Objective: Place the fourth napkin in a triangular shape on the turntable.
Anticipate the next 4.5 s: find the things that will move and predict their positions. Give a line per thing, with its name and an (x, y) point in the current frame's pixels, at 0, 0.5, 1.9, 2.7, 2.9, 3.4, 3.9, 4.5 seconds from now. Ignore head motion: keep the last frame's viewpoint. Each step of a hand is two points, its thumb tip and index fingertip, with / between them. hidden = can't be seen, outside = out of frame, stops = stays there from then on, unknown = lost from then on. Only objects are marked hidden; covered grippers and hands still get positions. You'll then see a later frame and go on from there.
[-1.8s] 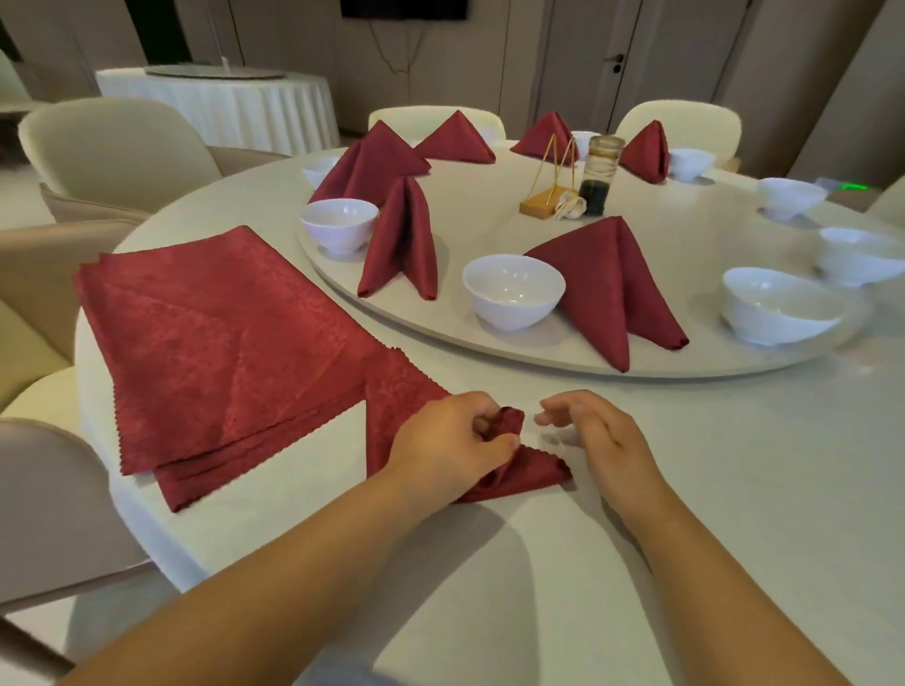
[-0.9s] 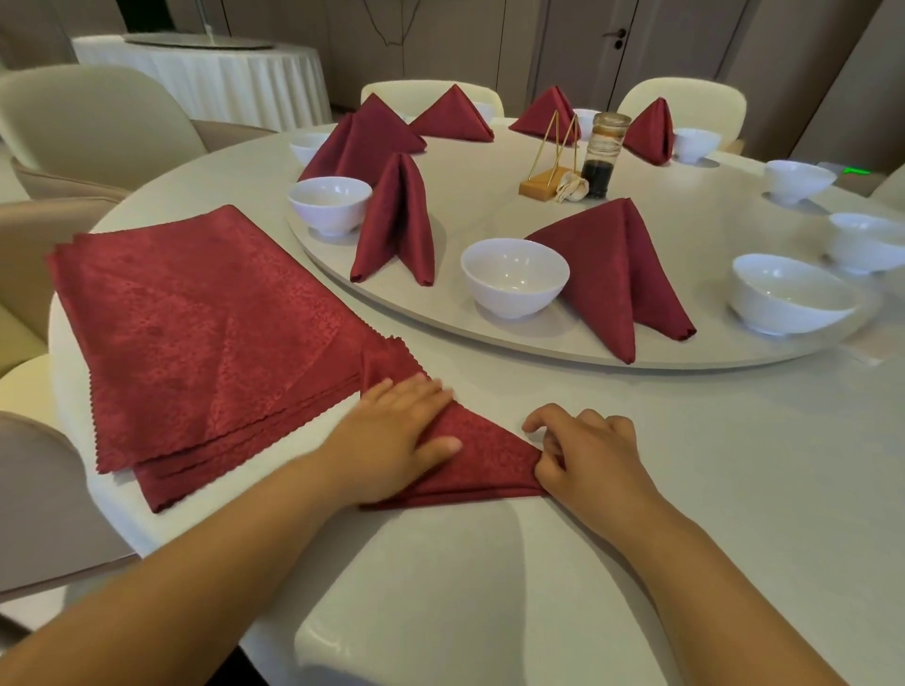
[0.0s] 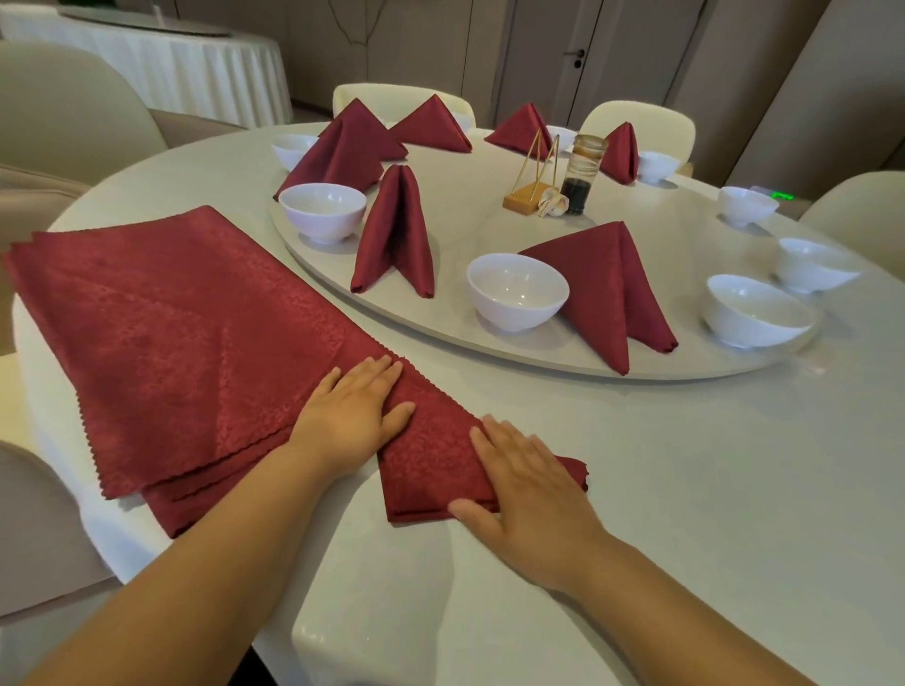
red cloth napkin: (438, 455) (442, 454) (577, 394) (606, 387) stops
left hand: (413, 395)/(404, 347) (412, 397)/(402, 346) (554, 392)/(538, 357) (520, 367)/(504, 320) (520, 370)/(498, 318) (481, 352)/(444, 312) (534, 357)/(532, 343) (539, 385)/(507, 316)
right hand: (469, 512)/(467, 406) (463, 527)/(453, 449) (587, 390)/(613, 348) (637, 380)/(638, 364) (638, 380)/(637, 360) (637, 379)/(633, 357) stops

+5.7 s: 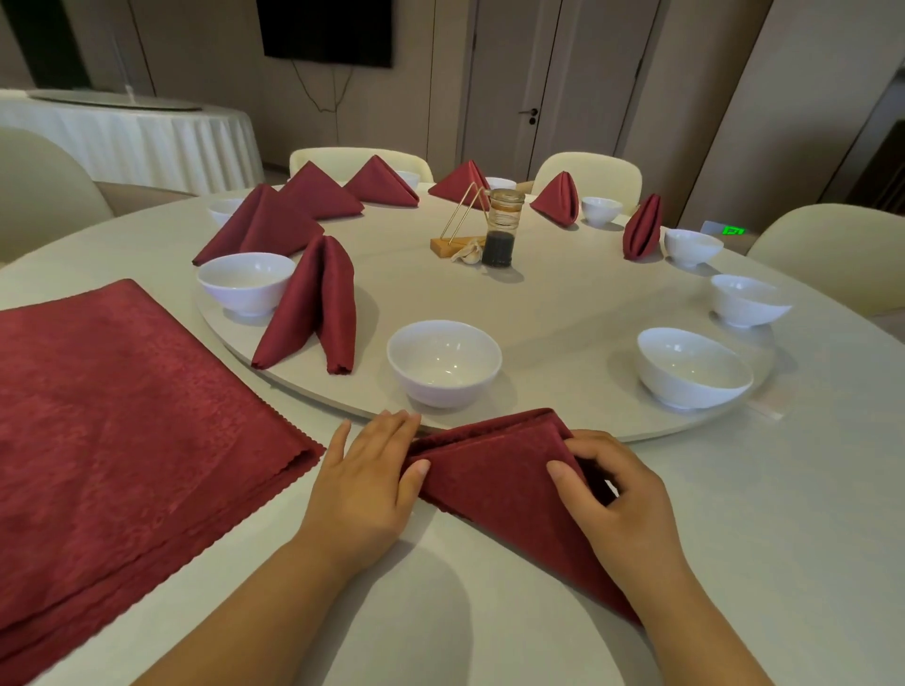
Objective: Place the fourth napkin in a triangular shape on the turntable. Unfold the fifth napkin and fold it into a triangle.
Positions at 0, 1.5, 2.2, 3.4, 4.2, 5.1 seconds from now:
red cloth napkin: (515, 478) (499, 334) (498, 333) (517, 341) stops
round turntable: (488, 300) (467, 301) stops
red cloth napkin: (113, 446) (113, 446) (113, 446) (113, 446) (113, 446) outside
left hand: (425, 455)/(418, 409) (358, 439)/(380, 381) (364, 439)/(379, 384) (371, 425)/(380, 387) (0, 599)/(10, 571) (152, 585)/(172, 581)
right hand: (553, 468)/(540, 451) (513, 306)/(520, 304) (502, 335)/(515, 353) (458, 522)/(449, 494) (455, 526)/(453, 487) (325, 592)/(338, 474)

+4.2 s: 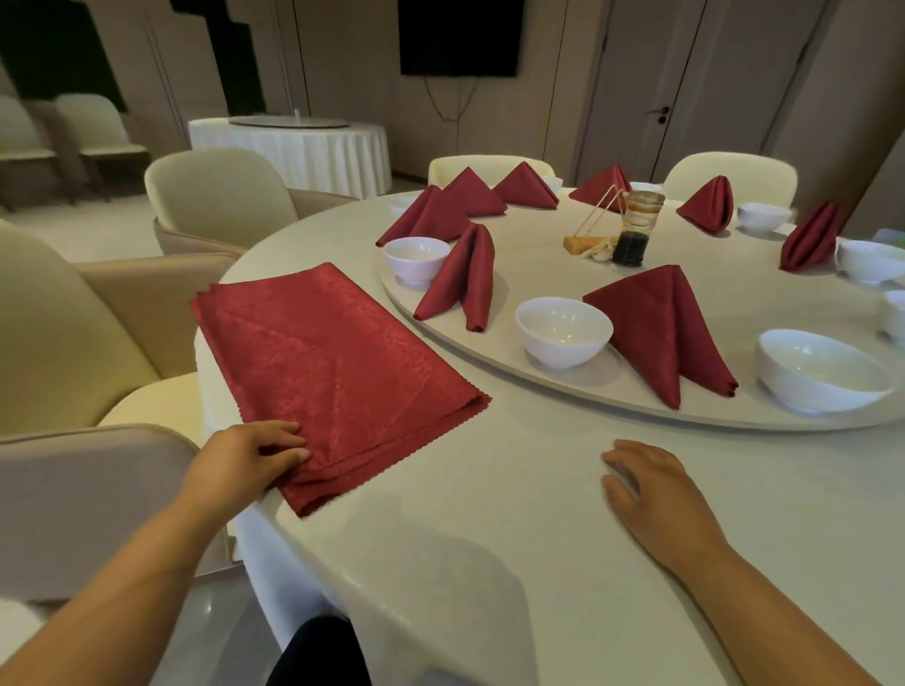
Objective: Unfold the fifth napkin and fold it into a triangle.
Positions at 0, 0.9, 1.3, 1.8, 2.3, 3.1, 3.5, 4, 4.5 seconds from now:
red cloth napkin: (328, 368) (296, 395) (272, 408) (335, 386) (351, 325) (430, 470) (431, 491) (443, 508) (458, 523)
left hand: (304, 455)/(305, 441) (444, 435)/(458, 433) (395, 472)/(400, 435) (198, 284)/(212, 312) unknown
right hand: (602, 471)/(598, 443) (525, 477)/(539, 397) (439, 418)/(417, 419) (410, 284)/(387, 305) unknown

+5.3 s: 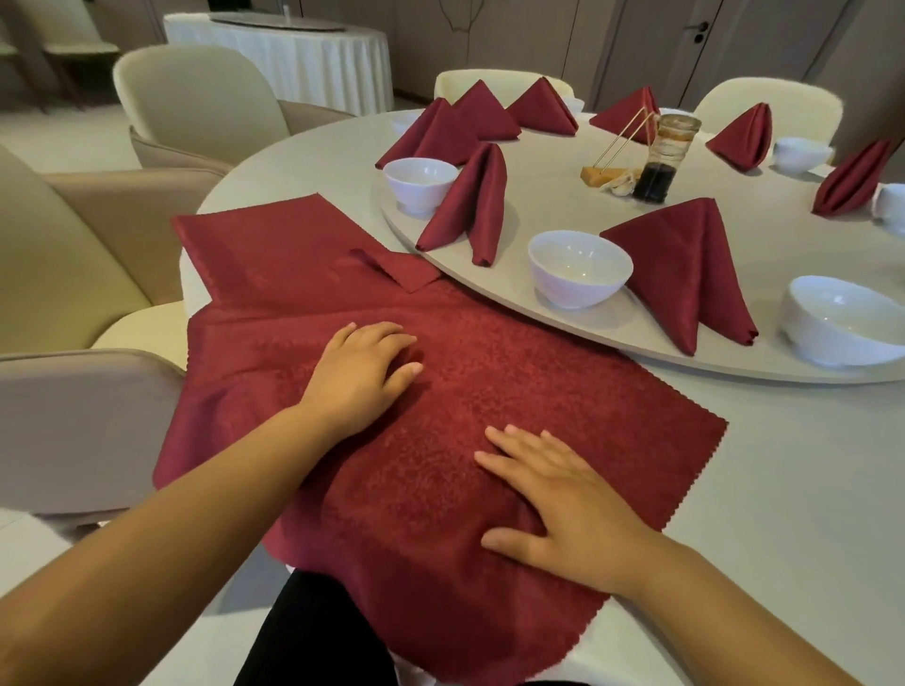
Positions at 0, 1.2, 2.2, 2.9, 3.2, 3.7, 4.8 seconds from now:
red cloth napkin: (431, 438) (436, 438) (382, 390) (374, 394) (372, 390) (359, 387) (379, 371)
left hand: (430, 358)/(416, 333) (394, 386)/(398, 395) (318, 487)/(326, 418) (213, 343)/(199, 332) (265, 388)/(239, 368) (266, 378)/(255, 389) (266, 457)/(227, 348)
right hand: (487, 546)/(459, 432) (554, 450)/(550, 441) (452, 320)/(459, 334) (453, 300)/(454, 319) (452, 285)/(457, 297) (377, 381)/(384, 338) (386, 376)/(390, 333)

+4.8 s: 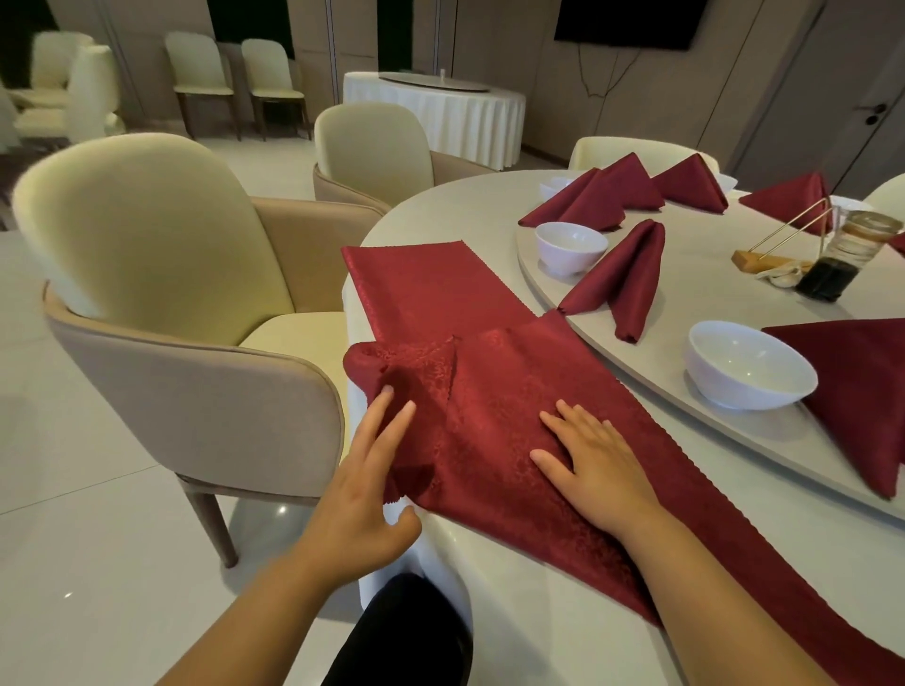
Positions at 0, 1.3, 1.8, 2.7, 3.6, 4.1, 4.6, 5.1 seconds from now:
red cloth napkin: (530, 438) (507, 432) (522, 437) (562, 441) (556, 460) (645, 535) (666, 608) (600, 531)
left hand: (420, 499)/(421, 395) (199, 363)/(197, 372) (421, 392)/(415, 363) (488, 452)/(493, 390) (497, 439)/(501, 393) (649, 546)/(620, 459) (608, 619)/(575, 596) (680, 654)/(646, 506)
right hand: (528, 441)/(532, 397) (527, 442)/(532, 398) (527, 441)/(532, 399) (490, 454)/(493, 407) outside/(850, 660) outside outside (762, 440)/(754, 448)

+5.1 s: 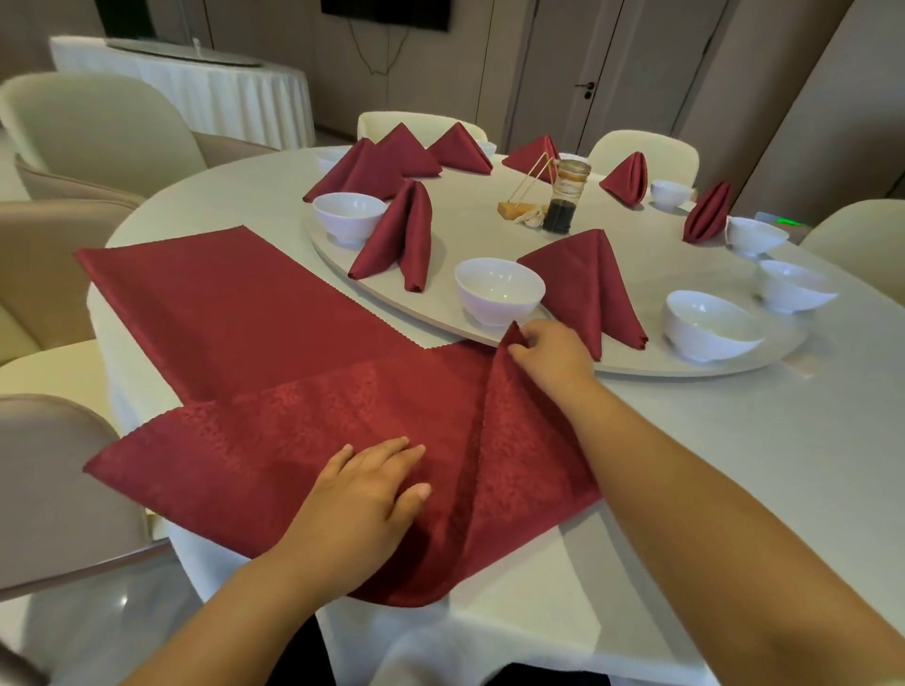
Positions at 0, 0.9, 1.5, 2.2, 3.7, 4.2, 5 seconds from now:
red cloth napkin: (403, 453) (396, 454) (392, 455) (383, 454) (340, 481) (390, 463) (410, 449)
left hand: (435, 509)/(434, 417) (462, 481)/(464, 455) (478, 480)/(497, 474) (450, 560)/(463, 538) outside (294, 358)/(319, 360) (379, 347)/(370, 300)
right hand: (515, 340)/(512, 348) (491, 487)/(475, 460) (552, 439)/(547, 404) (558, 445)/(556, 397) (383, 601)/(375, 590) (456, 437)/(451, 409) (469, 440)/(457, 431)

